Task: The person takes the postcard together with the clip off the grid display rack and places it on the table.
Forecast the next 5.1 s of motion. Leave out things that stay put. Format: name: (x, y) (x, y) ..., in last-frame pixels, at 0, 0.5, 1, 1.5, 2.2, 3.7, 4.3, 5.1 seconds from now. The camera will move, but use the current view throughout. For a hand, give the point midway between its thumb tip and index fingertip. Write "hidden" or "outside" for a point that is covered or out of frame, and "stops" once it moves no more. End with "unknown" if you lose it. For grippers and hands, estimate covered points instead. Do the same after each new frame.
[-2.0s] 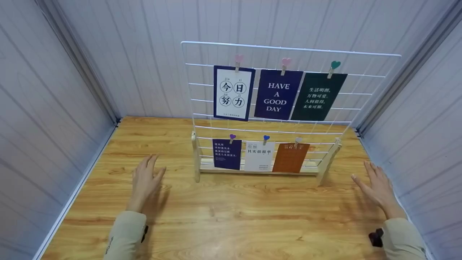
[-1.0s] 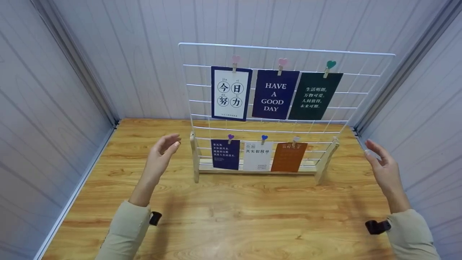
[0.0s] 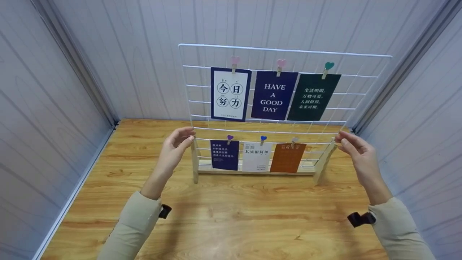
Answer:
left hand: (190, 132) (196, 130) (202, 123) (202, 118) (205, 114) (209, 112) (211, 109) (213, 110)
right hand: (339, 135) (318, 132) (303, 125) (288, 115) (272, 101) (243, 67) (236, 62) (235, 58)

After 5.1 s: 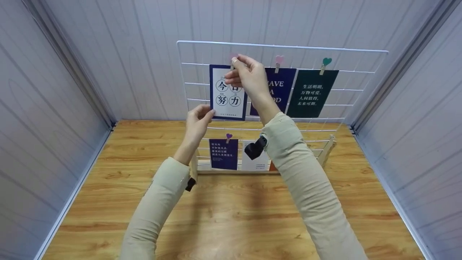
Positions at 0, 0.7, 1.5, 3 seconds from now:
white postcard with blue border: (229, 92) (229, 93) (229, 93) (223, 104)
pink heart wooden clip: (233, 63) (233, 62) (235, 59) (254, 86)
left hand: (212, 108) (212, 109) (212, 109) (207, 120)
right hand: (233, 55) (230, 54) (231, 51) (251, 82)

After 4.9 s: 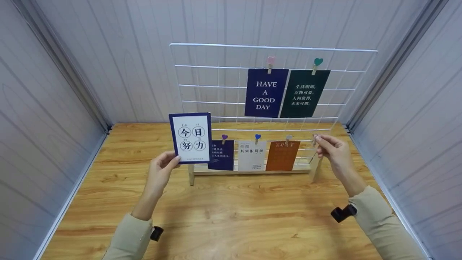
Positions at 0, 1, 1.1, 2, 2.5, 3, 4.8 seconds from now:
white postcard with blue border: (191, 138) (173, 158) (169, 161) (146, 178) (135, 187) (133, 195) hidden
pink heart wooden clip: (315, 141) (338, 167) (344, 170) (363, 191) (369, 200) (370, 207) (380, 217)
left hand: (178, 154) (160, 173) (156, 176) (133, 194) (124, 204) (120, 211) unknown
right hand: (314, 136) (337, 162) (343, 165) (362, 186) (365, 195) (368, 202) (378, 214)

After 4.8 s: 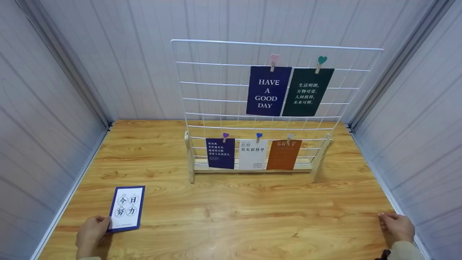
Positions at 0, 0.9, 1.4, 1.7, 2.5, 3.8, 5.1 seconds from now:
right hand: (379, 215) (384, 206) (375, 190) (367, 181) (341, 172) (310, 160) (300, 124)

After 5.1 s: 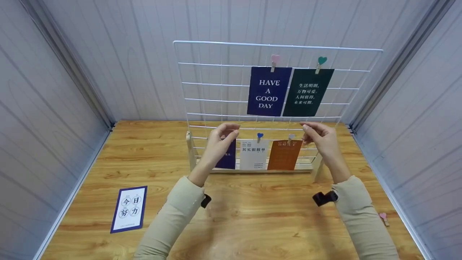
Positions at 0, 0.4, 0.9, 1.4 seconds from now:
left hand: (236, 128) (238, 121) (240, 115) (242, 107)
right hand: (300, 124) (297, 114) (293, 102) (291, 90)

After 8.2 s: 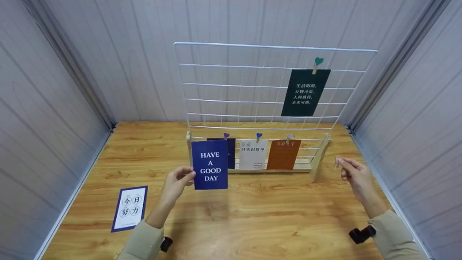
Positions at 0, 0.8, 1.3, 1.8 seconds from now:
navy HAVE A GOOD DAY postcard: hidden (181, 191) (168, 203) (165, 207)
pink heart wooden clip: hidden (355, 192) (369, 208) (372, 217)

